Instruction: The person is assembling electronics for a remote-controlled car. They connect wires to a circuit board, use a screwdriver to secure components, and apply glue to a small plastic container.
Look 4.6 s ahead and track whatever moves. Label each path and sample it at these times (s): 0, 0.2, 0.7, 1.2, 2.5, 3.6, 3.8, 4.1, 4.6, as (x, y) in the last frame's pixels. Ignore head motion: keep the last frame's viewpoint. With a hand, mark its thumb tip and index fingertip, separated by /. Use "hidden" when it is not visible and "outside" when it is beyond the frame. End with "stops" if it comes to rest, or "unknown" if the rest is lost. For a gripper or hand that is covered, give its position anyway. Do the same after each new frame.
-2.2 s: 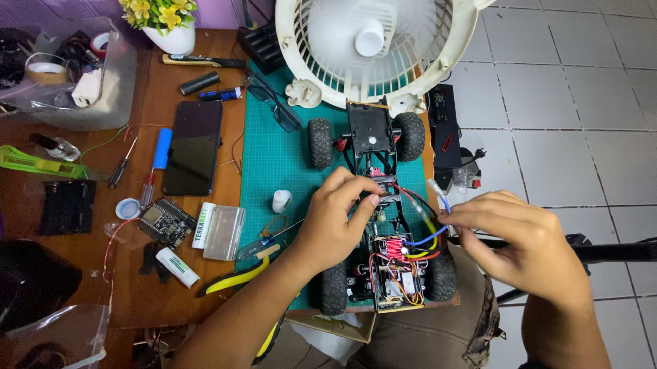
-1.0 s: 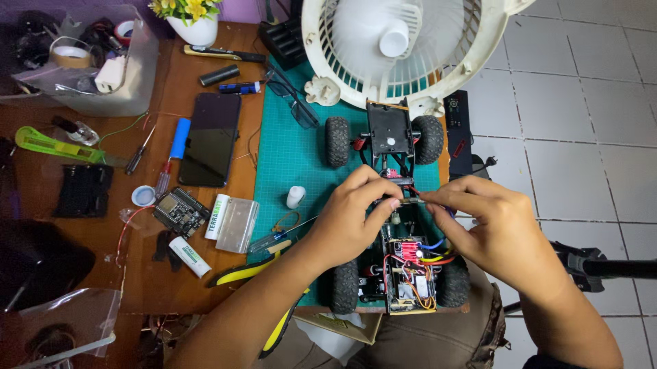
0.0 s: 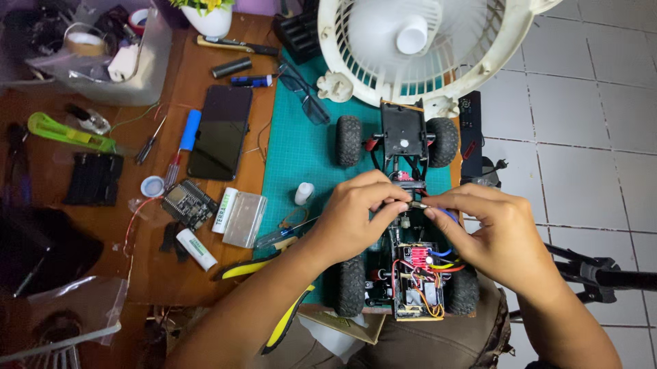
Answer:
red and black power wires: (452, 270) (452, 270) (497, 244) (509, 255) (499, 175) (463, 256) (441, 274) (436, 288) (483, 293)
blue motor wire with connector: (451, 218) (456, 215) (447, 232) stops
left hand: (403, 206)/(405, 199) (408, 201)/(410, 194) (409, 216)/(416, 194) (403, 204)/(407, 194) (400, 212)/(401, 188) (421, 260)/(421, 250) (419, 261)/(414, 254) (415, 260)/(412, 254) (400, 236)/(403, 219)
right hand: (432, 217)/(431, 203) (433, 210)/(430, 193) (479, 231)/(461, 222) (478, 246)/(457, 233) (469, 183)/(458, 167) (459, 227)/(459, 204) (453, 225)/(452, 211) (461, 233)/(454, 221) (474, 215)/(473, 210)

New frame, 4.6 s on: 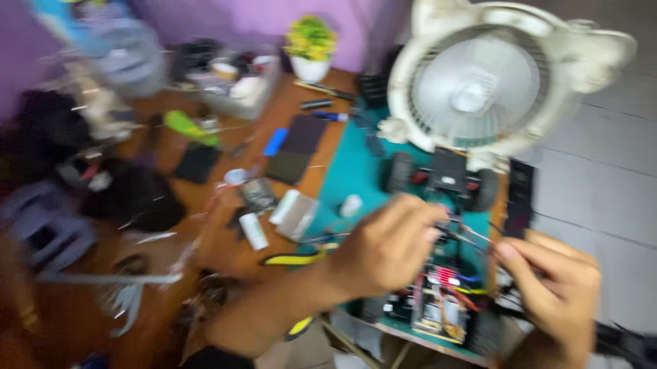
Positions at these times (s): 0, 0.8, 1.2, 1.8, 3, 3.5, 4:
red and black power wires: (483, 239) (466, 259) (483, 257) (510, 224) (525, 209) hidden hidden
left hand: (429, 232)/(434, 216) (446, 255)/(445, 259) (419, 237)/(424, 242) (476, 233)/(490, 207) (303, 245)/(300, 236) (287, 236)/(267, 219) (294, 230)/(277, 225)
right hand: (502, 248)/(503, 244) (479, 266)/(476, 263) (501, 267)/(495, 265) (543, 223)/(523, 237) (544, 211)/(530, 215) unknown

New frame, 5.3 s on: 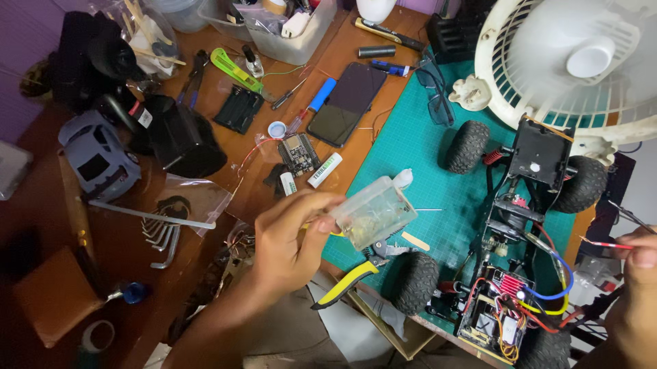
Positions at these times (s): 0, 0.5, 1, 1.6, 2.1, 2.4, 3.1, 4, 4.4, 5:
clear plastic hinged case: (374, 213) (377, 218) (381, 226) (382, 228) (389, 231) (389, 230) (391, 230) (390, 240) stops
red and black power wires: (619, 242) (618, 241) (616, 242) (618, 242) (616, 247) (615, 247) (612, 247) (610, 254) stops
left hand: (329, 214)/(335, 197) (338, 224)/(338, 205) (345, 230)/(343, 211) (351, 237)/(347, 212) (342, 228)/(351, 207) (346, 225)/(351, 209) (335, 216)/(349, 205) (333, 213)/(358, 210) stops
right hand: (644, 269)/(617, 265) (639, 268)/(615, 265) (639, 263)/(616, 262) (636, 266)/(616, 264) (638, 261)/(623, 262) (635, 259)/(622, 261) (633, 259)/(620, 261) (632, 252)/(621, 257) (629, 253)/(620, 255) (627, 250)/(617, 253)

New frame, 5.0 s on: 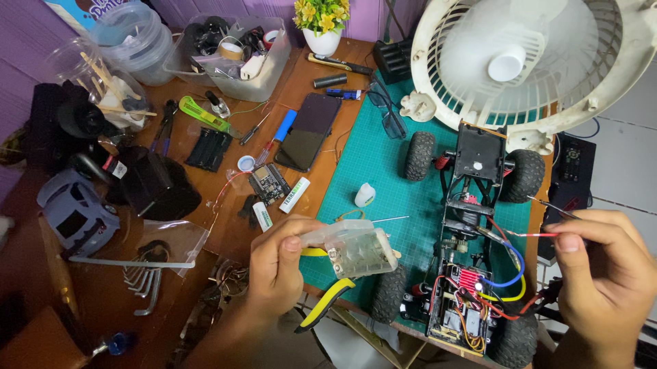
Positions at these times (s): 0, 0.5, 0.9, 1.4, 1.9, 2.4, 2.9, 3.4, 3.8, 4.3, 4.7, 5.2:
clear plastic hinged case: (355, 249) (356, 249) (373, 247) (468, 239) (459, 233) (464, 221) (473, 229) (474, 232) (474, 233) stops
red and black power wires: (548, 233) (548, 232) (545, 238) (574, 267) (561, 263) (552, 249) (538, 239) stops
left hand: (296, 234)/(323, 229) (296, 234)/(323, 229) (325, 219)/(345, 220) (430, 166)/(455, 202) (428, 162)/(453, 200) (440, 171)/(441, 190) (446, 179)/(444, 193) (449, 185)/(446, 198) stops
right hand: (564, 230)/(558, 234) (562, 232)/(557, 234) (555, 242)/(556, 233) (580, 266)/(578, 260) (566, 263)/(568, 257) (570, 248)/(559, 245) (555, 237)/(548, 232) stops

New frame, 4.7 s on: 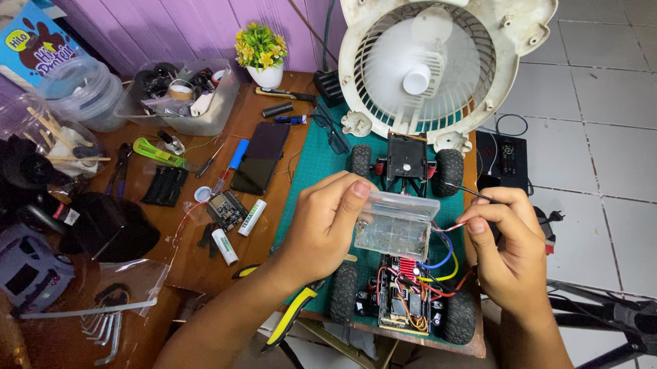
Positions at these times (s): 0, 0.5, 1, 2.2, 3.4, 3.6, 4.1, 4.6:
clear plastic hinged case: (395, 224) (396, 225) (394, 224) (395, 224) (395, 222) (393, 218) (387, 211) (381, 209)
left hand: (364, 183)/(371, 197) (364, 183)/(372, 199) (362, 180)/(376, 198) (353, 172)/(382, 198) (354, 172)/(381, 198) (350, 169)/(376, 196) (351, 169)/(369, 190) (361, 178)/(359, 185)

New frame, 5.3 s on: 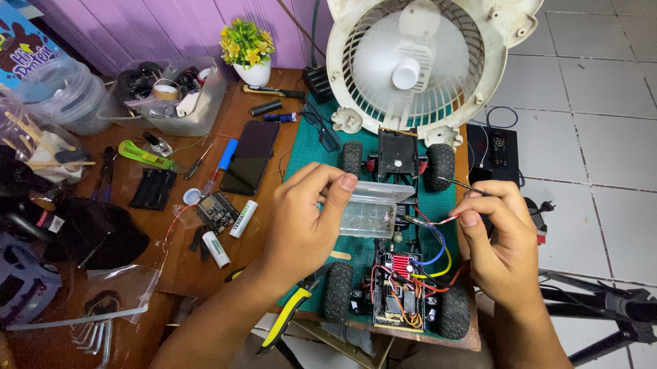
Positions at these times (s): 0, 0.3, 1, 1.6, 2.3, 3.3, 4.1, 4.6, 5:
clear plastic hinged case: (370, 209) (375, 213) (379, 221) (372, 212) (371, 217) (402, 218) (413, 195) stops
red and black power wires: (451, 217) (449, 217) (441, 223) (452, 221) (453, 216) (472, 208) (483, 220) (468, 230) (491, 222)
left hand: (352, 178)/(349, 187) (363, 188)/(352, 192) (380, 202)/(359, 205) (395, 220)/(362, 218) (378, 196)/(357, 207) (393, 197)/(388, 187) (454, 239)/(456, 225) (438, 226)/(440, 209) (452, 247)/(467, 227)
right hand: (462, 211)/(457, 211) (460, 211)/(457, 210) (449, 216)/(448, 219) (452, 222)/(458, 221) (456, 209)/(455, 213) (460, 208)/(458, 214) (465, 224)/(463, 232) (461, 231)/(461, 231) (466, 223)/(463, 225)

